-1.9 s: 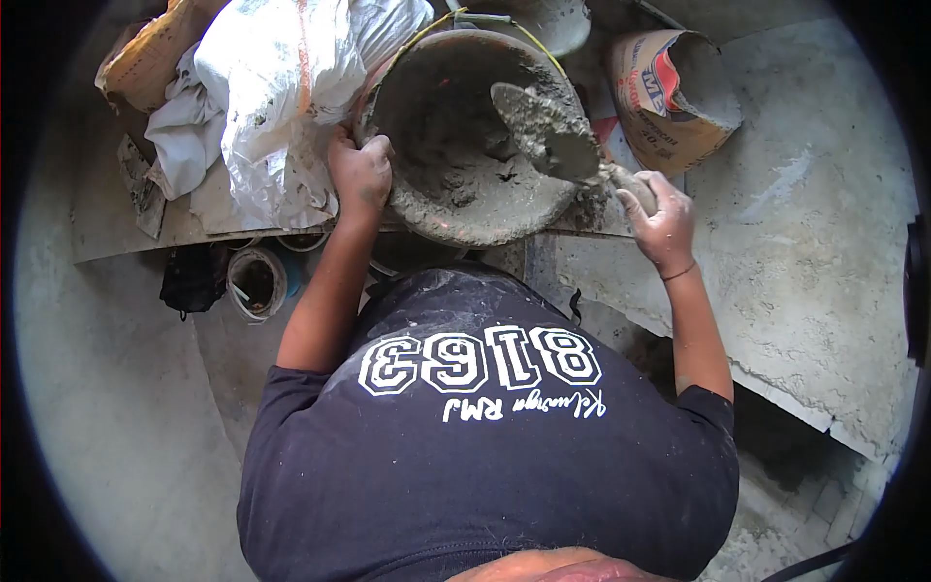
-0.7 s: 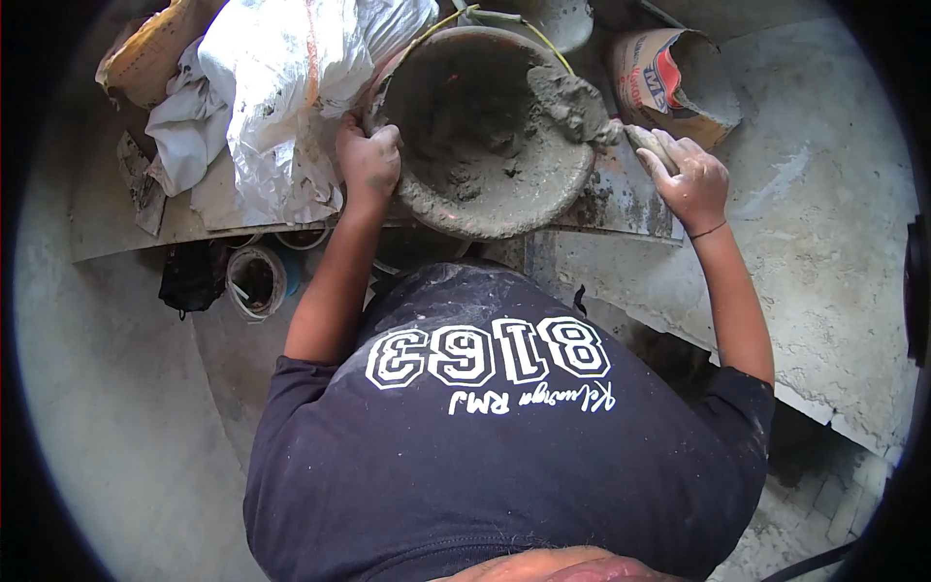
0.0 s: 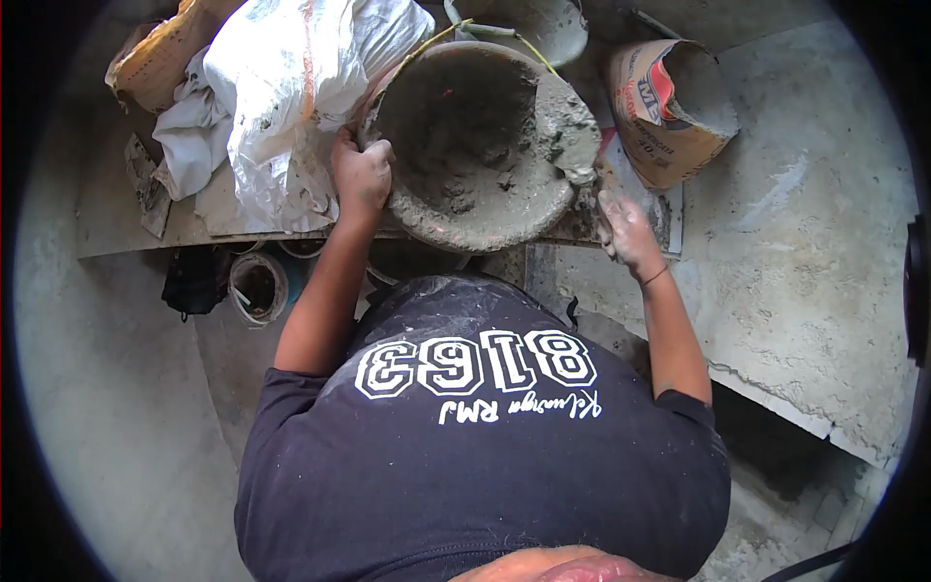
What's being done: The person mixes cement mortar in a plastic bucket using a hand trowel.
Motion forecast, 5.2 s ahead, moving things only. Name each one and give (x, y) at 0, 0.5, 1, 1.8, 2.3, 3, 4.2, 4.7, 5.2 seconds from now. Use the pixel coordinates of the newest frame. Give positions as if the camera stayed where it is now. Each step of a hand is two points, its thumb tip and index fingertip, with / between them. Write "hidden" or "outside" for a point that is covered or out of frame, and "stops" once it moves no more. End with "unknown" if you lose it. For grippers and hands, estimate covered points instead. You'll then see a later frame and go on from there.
hand trowel with wooden handle: (577, 157) (563, 183) (614, 244) (620, 172) (556, 202) (581, 257) (606, 199) (599, 205) (603, 212)
right hand: (598, 199)/(594, 219) (608, 230)/(626, 219) (665, 276)/(677, 246) (636, 207)/(630, 220) (588, 222)/(587, 218) (592, 275)/(589, 273) (599, 230)/(621, 234) (601, 225)/(611, 218) (604, 243)/(617, 229)

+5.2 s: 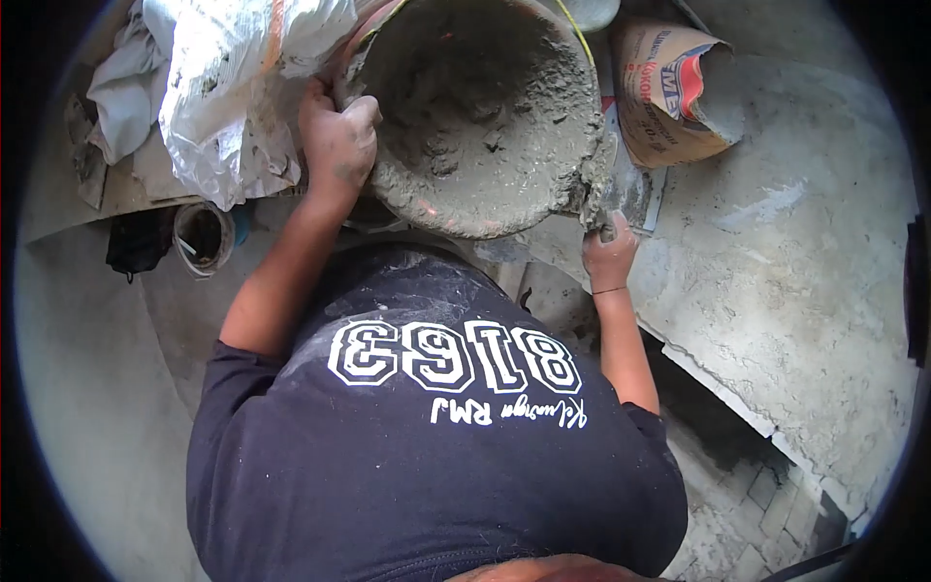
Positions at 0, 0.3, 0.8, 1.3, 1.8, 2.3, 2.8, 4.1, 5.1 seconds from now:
hand trowel with wooden handle: (596, 192) (595, 191) (609, 192) (580, 230) (586, 216) (628, 208) (585, 161) (516, 170) (553, 132)
left hand: (369, 96)/(351, 55) (369, 97)/(355, 64) (367, 106)/(360, 63) (365, 108)/(356, 63) (366, 102)/(355, 53) (370, 104)/(368, 43) (372, 98)/(362, 53) stops
right hand: (592, 225)/(608, 213) (575, 233)/(594, 223) (564, 236)/(565, 235) (570, 236)/(578, 224) (588, 247)/(604, 233) (610, 273)/(613, 267) (585, 257)/(614, 228) (591, 204)/(597, 156) (616, 188)/(615, 155)

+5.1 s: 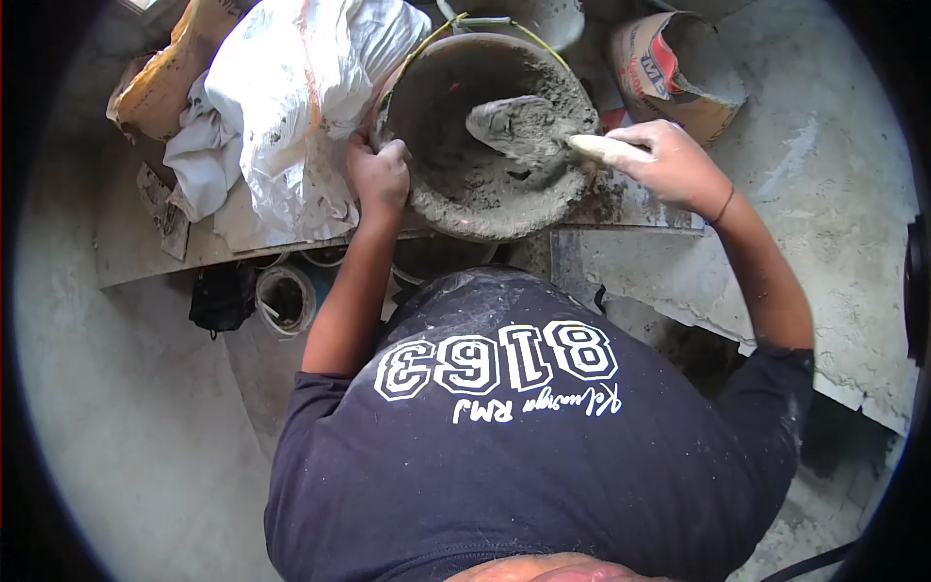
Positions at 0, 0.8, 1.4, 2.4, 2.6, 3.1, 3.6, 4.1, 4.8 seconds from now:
hand trowel with wooden handle: (545, 135) (567, 130) (562, 143) (569, 156) (573, 149) (574, 141) (562, 153) (567, 143) (585, 129)
left hand: (397, 142)/(386, 118) (399, 139)/(356, 111) (515, 106)/(497, 56) (502, 135)/(484, 106) (484, 113)/(469, 85) (517, 151)/(549, 114) (497, 166)/(528, 140) (508, 169)/(518, 147) (469, 96)/(479, 87)
right hand: (614, 167)/(605, 140) (617, 209)/(602, 184) (603, 210)/(602, 178) (622, 208)/(617, 180) (629, 203)/(625, 177) (628, 192)/(616, 174) (620, 189)/(601, 179) (619, 189)/(609, 173) (641, 213)/(618, 182)

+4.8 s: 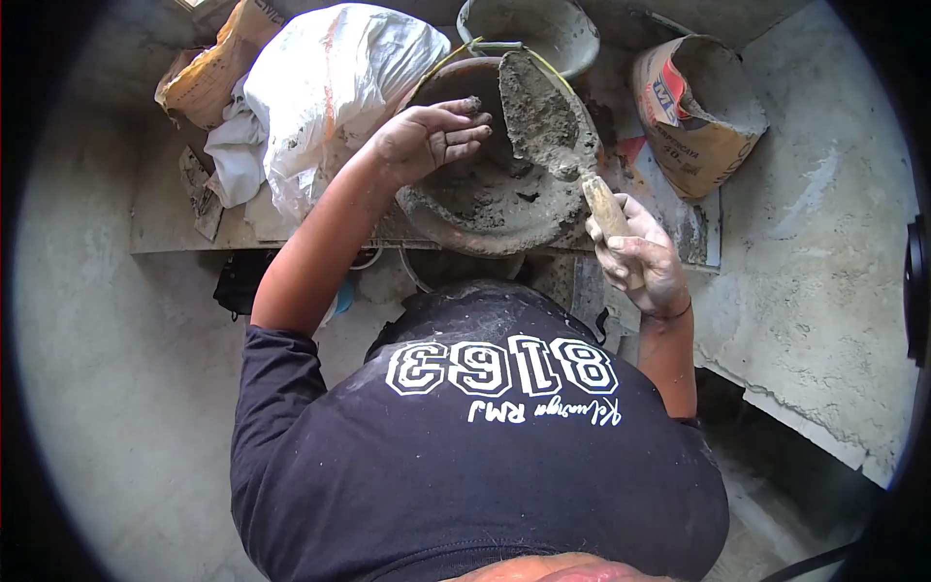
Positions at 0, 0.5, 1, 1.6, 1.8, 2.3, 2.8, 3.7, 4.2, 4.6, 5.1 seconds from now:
hand trowel with wooden handle: (567, 150) (709, 127) (750, 104) (724, 120) (727, 121) (730, 115) (733, 111) (535, 161) (511, 154) (471, 151) (485, 180)
left hand: (466, 117)/(479, 109) (490, 119)/(490, 106) (670, 121)/(657, 96) (679, 97)/(676, 82) (670, 99)/(676, 72) (664, 88)/(653, 33) (500, 58)/(480, 29) (405, 136)/(391, 128) (410, 139)/(390, 132) (411, 138)/(396, 133) (411, 141)/(390, 128)
right hand: (618, 236)/(602, 205) (731, 189)/(713, 164) (765, 121)/(758, 122) (743, 132)/(730, 134) (748, 129)/(732, 135) (761, 133)/(742, 127) (779, 146)/(754, 130) (580, 187)/(570, 176) (560, 180)/(546, 161) (498, 190)/(499, 184) (535, 193)/(536, 179)

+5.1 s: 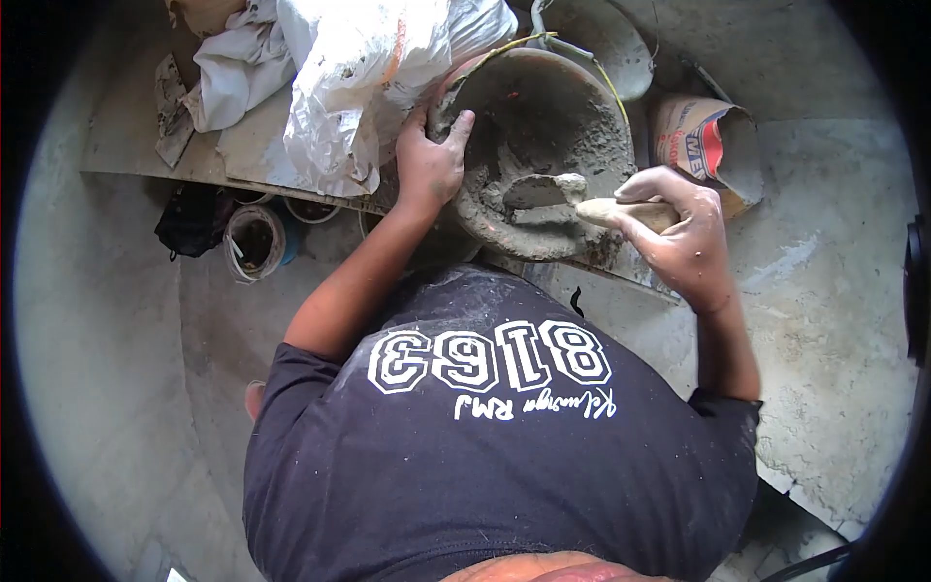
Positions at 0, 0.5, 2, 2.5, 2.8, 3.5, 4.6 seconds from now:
hand trowel with wooden handle: (567, 192) (525, 160) (493, 144) (585, 156) (558, 182) (528, 92) (534, 105)
left hand: (470, 114)/(444, 91) (464, 124)/(449, 102) (458, 131)/(447, 100) stops
right hand: (614, 223)/(622, 211) (561, 126)/(565, 141) (516, 165)/(536, 160) (645, 197)/(650, 189) (586, 214)/(598, 207) (592, 98)/(591, 97) (560, 147)/(558, 138)

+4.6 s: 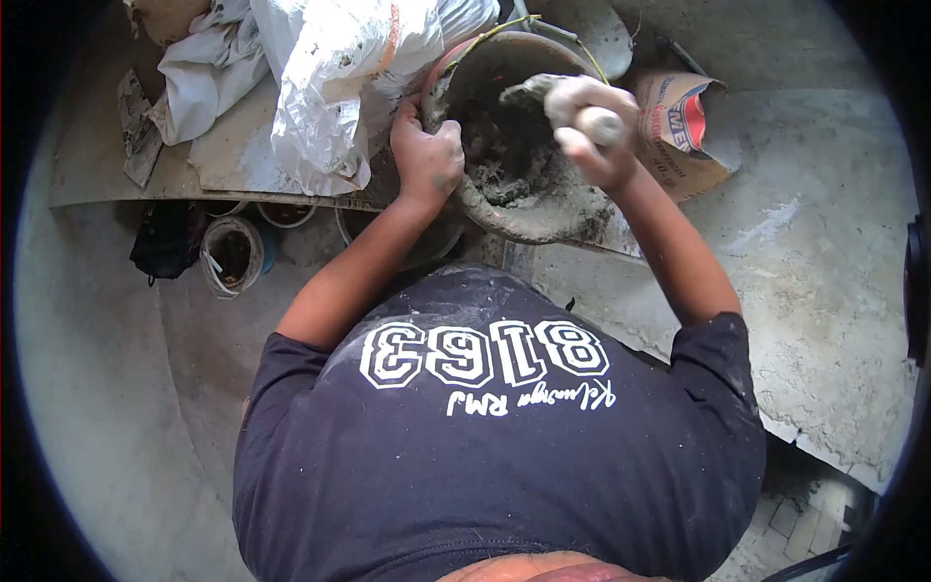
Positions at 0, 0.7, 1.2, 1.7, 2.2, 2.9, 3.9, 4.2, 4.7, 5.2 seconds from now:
hand trowel with wooden handle: (540, 89) (503, 112) (512, 81) (577, 162) (504, 133) (546, 62) (564, 178) (508, 120) (554, 49) (528, 130)
right hand: (567, 130)/(565, 122) (500, 131)/(503, 117) (525, 82)/(527, 87) (651, 196)/(657, 195) (525, 95)/(524, 104) (585, 67)/(584, 70) (596, 213)/(606, 208) (515, 89)/(516, 98) (595, 65)/(597, 62) (549, 156)/(556, 158)

